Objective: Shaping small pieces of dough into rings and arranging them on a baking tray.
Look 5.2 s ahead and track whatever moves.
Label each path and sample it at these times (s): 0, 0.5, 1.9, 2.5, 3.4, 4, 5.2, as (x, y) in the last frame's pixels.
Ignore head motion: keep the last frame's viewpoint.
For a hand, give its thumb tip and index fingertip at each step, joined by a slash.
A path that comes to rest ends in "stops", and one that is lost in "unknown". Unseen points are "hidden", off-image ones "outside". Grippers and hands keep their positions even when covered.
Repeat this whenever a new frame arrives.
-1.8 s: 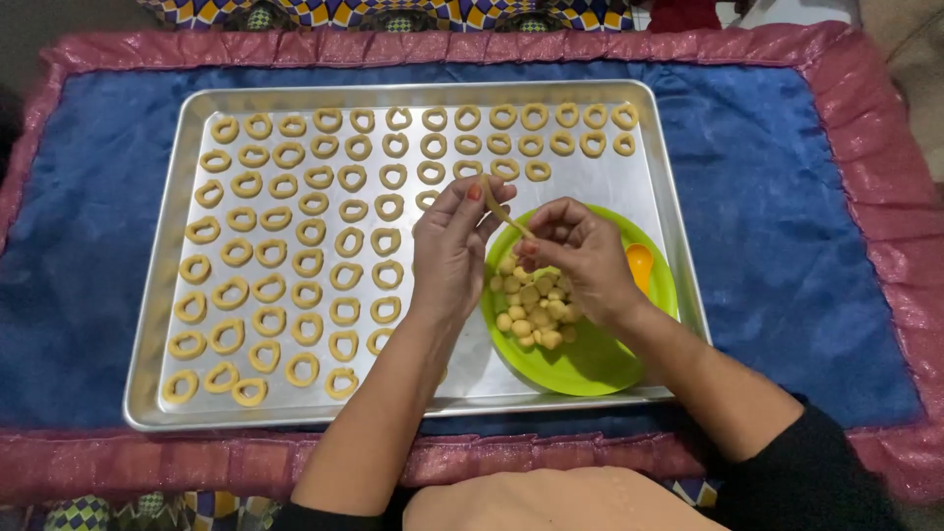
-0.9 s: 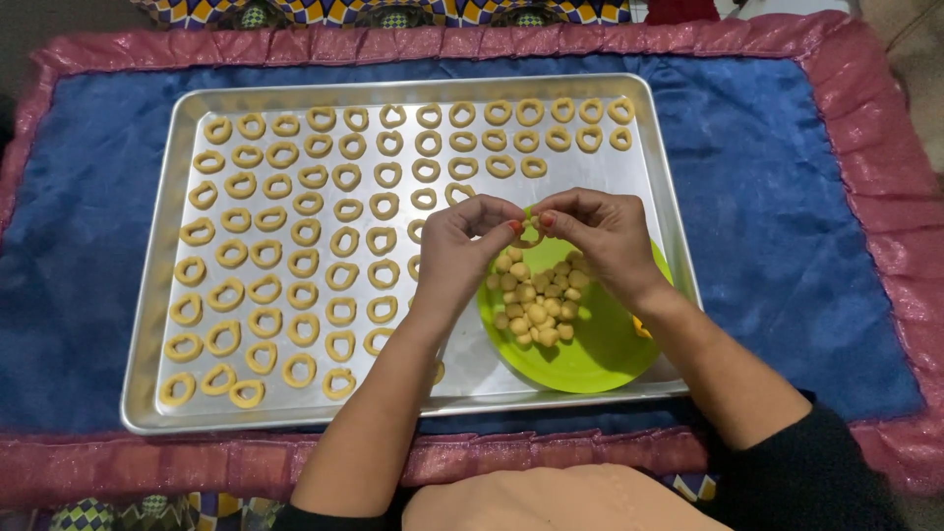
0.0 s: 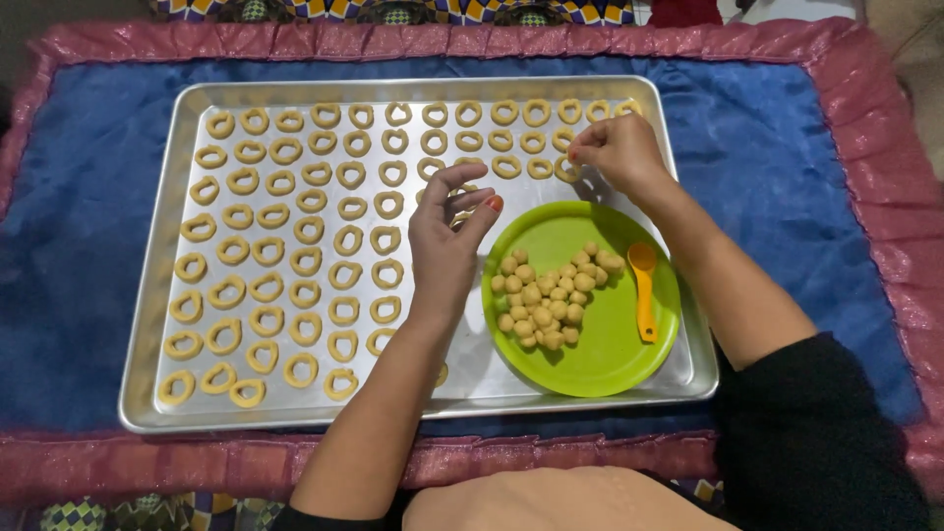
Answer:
left hand: (496, 201)/(484, 169) (496, 198)/(487, 177) (412, 190)/(508, 143) (389, 203)/(496, 139) (383, 203)/(490, 143) (384, 207)/(496, 143) (391, 203)/(502, 151)
right hand: (574, 158)/(575, 152) (579, 163)/(577, 157) (482, 345)/(468, 280) (470, 364)/(466, 256) (471, 337)/(478, 235) (472, 353)/(473, 243) (467, 393)/(452, 291)

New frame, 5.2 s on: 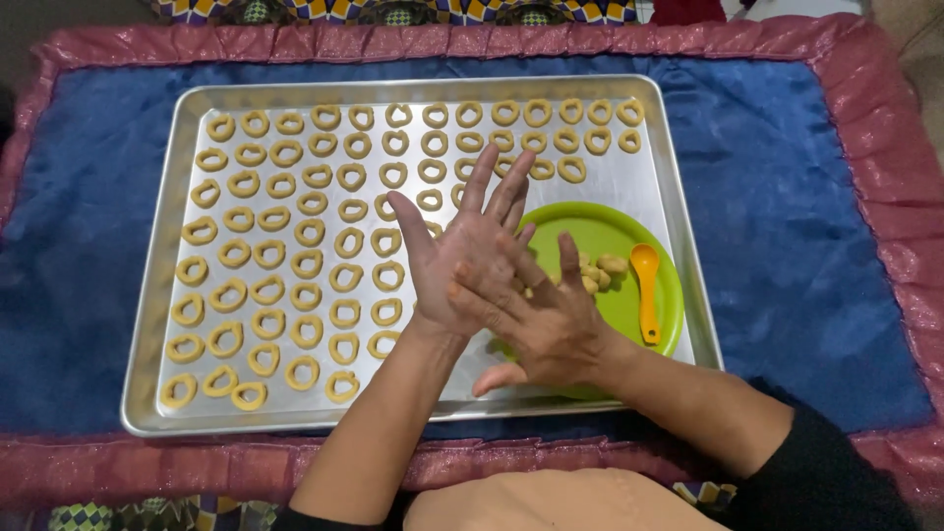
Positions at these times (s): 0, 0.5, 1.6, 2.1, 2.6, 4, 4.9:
yellow dough piece: hidden (467, 254) (482, 252) (466, 254) (472, 250) hidden (541, 221)
left hand: (386, 199)/(496, 145) (385, 205)/(501, 146) (388, 203)/(504, 151) (384, 203)/(492, 145) (383, 199)/(495, 142) (396, 191)/(514, 148) (527, 214)/(536, 218)
right hand: (463, 388)/(447, 287) (467, 357)/(466, 246) (470, 340)/(479, 233) (463, 354)/(470, 248) (462, 355)/(473, 246) (474, 363)/(462, 251) (545, 212)/(527, 198)

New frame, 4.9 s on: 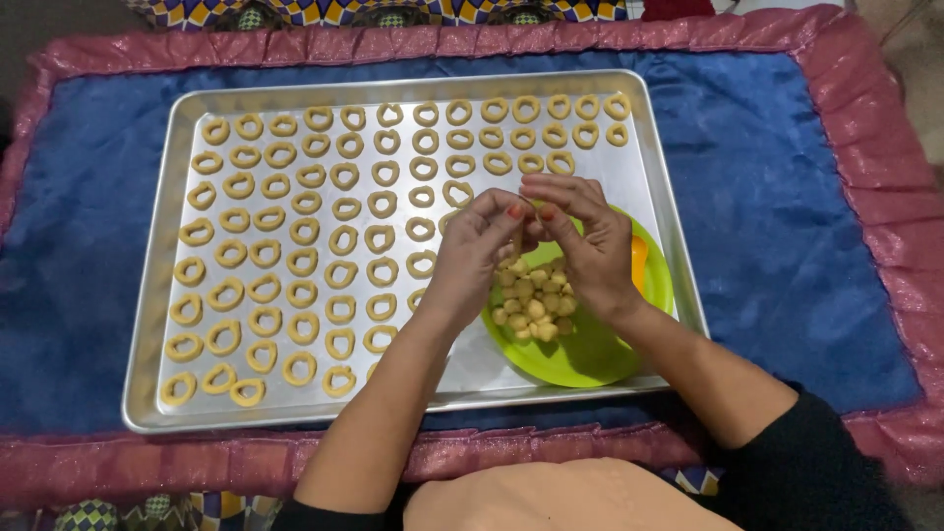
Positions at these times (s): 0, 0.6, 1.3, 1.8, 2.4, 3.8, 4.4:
yellow dough piece: (531, 211) (496, 211) (524, 221) (540, 213) (589, 167) (598, 167) (598, 167)
left hand: (520, 208)/(529, 213) (469, 181)/(476, 177) (517, 211)/(516, 205) (524, 214)/(515, 199) (499, 199)/(494, 181) (497, 202)/(494, 186) (488, 194)/(523, 184)
right hand: (537, 206)/(519, 192) (516, 236)/(519, 216) (534, 209)/(537, 201) (540, 214)/(546, 199) (593, 158)/(594, 158) (523, 259)/(522, 255) (493, 248)/(483, 239)

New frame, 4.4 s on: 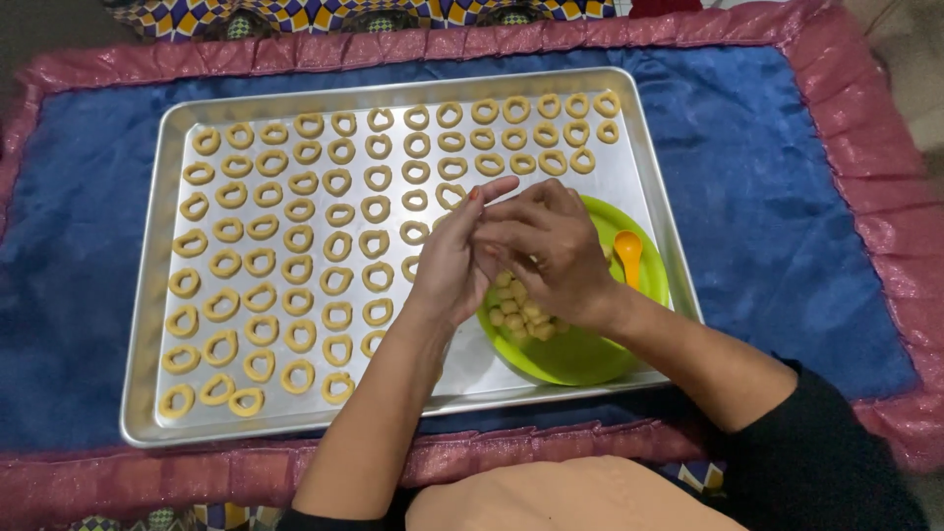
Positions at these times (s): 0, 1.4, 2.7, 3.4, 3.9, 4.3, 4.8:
yellow dough piece: hidden (472, 223) hidden (474, 259) (457, 242) (445, 260) hidden
left hand: (474, 193)/(509, 181) (468, 194)/(477, 185) (362, 203)/(470, 129) (364, 199)/(462, 133) (368, 189)/(471, 136) (359, 185)/(460, 134) (361, 187)/(460, 138)
right hand: (481, 246)/(470, 237) (588, 150)/(592, 152) (466, 325)/(477, 211) (446, 377)/(439, 270) (487, 351)/(453, 238) (460, 373)/(439, 264) (456, 385)/(436, 281)

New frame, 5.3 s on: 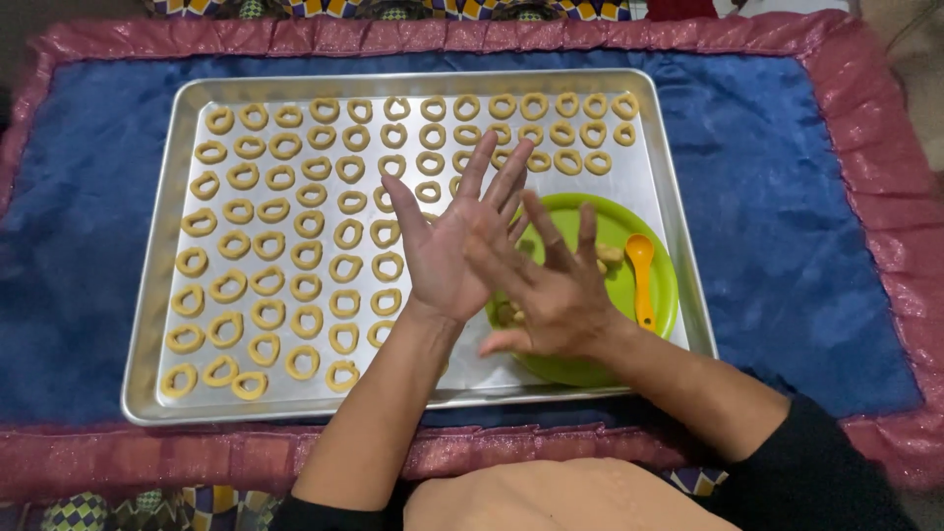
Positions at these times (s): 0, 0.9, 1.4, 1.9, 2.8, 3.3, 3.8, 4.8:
yellow dough piece: hidden (474, 243) (455, 272) (484, 250) (489, 247) hidden hidden (512, 209)
left hand: (383, 187)/(498, 131) (384, 176)/(504, 139) (383, 176)/(506, 140) (388, 180)/(512, 143) (391, 177)/(518, 142) (396, 178)/(519, 141) (395, 178)/(515, 140) (509, 186)/(514, 187)
right hand: (472, 349)/(461, 242) (473, 332)/(470, 224) (484, 386)/(450, 282) (483, 331)/(480, 219) (490, 317)/(486, 205) (474, 377)/(453, 261) (473, 339)/(463, 228) (511, 243)/(515, 206)

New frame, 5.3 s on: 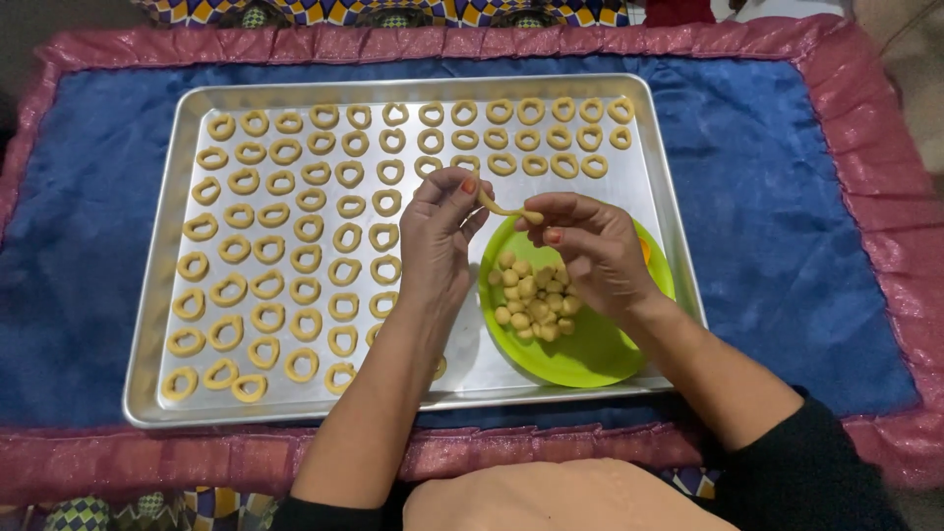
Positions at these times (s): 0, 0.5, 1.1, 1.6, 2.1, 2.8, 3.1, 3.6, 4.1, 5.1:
yellow dough piece: (506, 209) (525, 223) (529, 229) (586, 186) (623, 174) stops
left hand: (470, 180)/(465, 178) (516, 211)/(516, 201) (517, 229)/(512, 208) (514, 213)/(503, 183) (516, 214)/(511, 194) (509, 214)/(509, 197) (509, 214)/(509, 197) (507, 211)/(508, 194) (506, 211)/(506, 194) (390, 172)/(417, 190)
right hand: (546, 231)/(532, 203) (540, 208)/(540, 195) (521, 239)/(523, 217) (592, 181)/(595, 169) (630, 163)/(632, 160) (645, 156)/(641, 156) (636, 165)/(639, 161) (630, 155)/(642, 159) (636, 158)/(640, 146) (546, 274)/(543, 273)

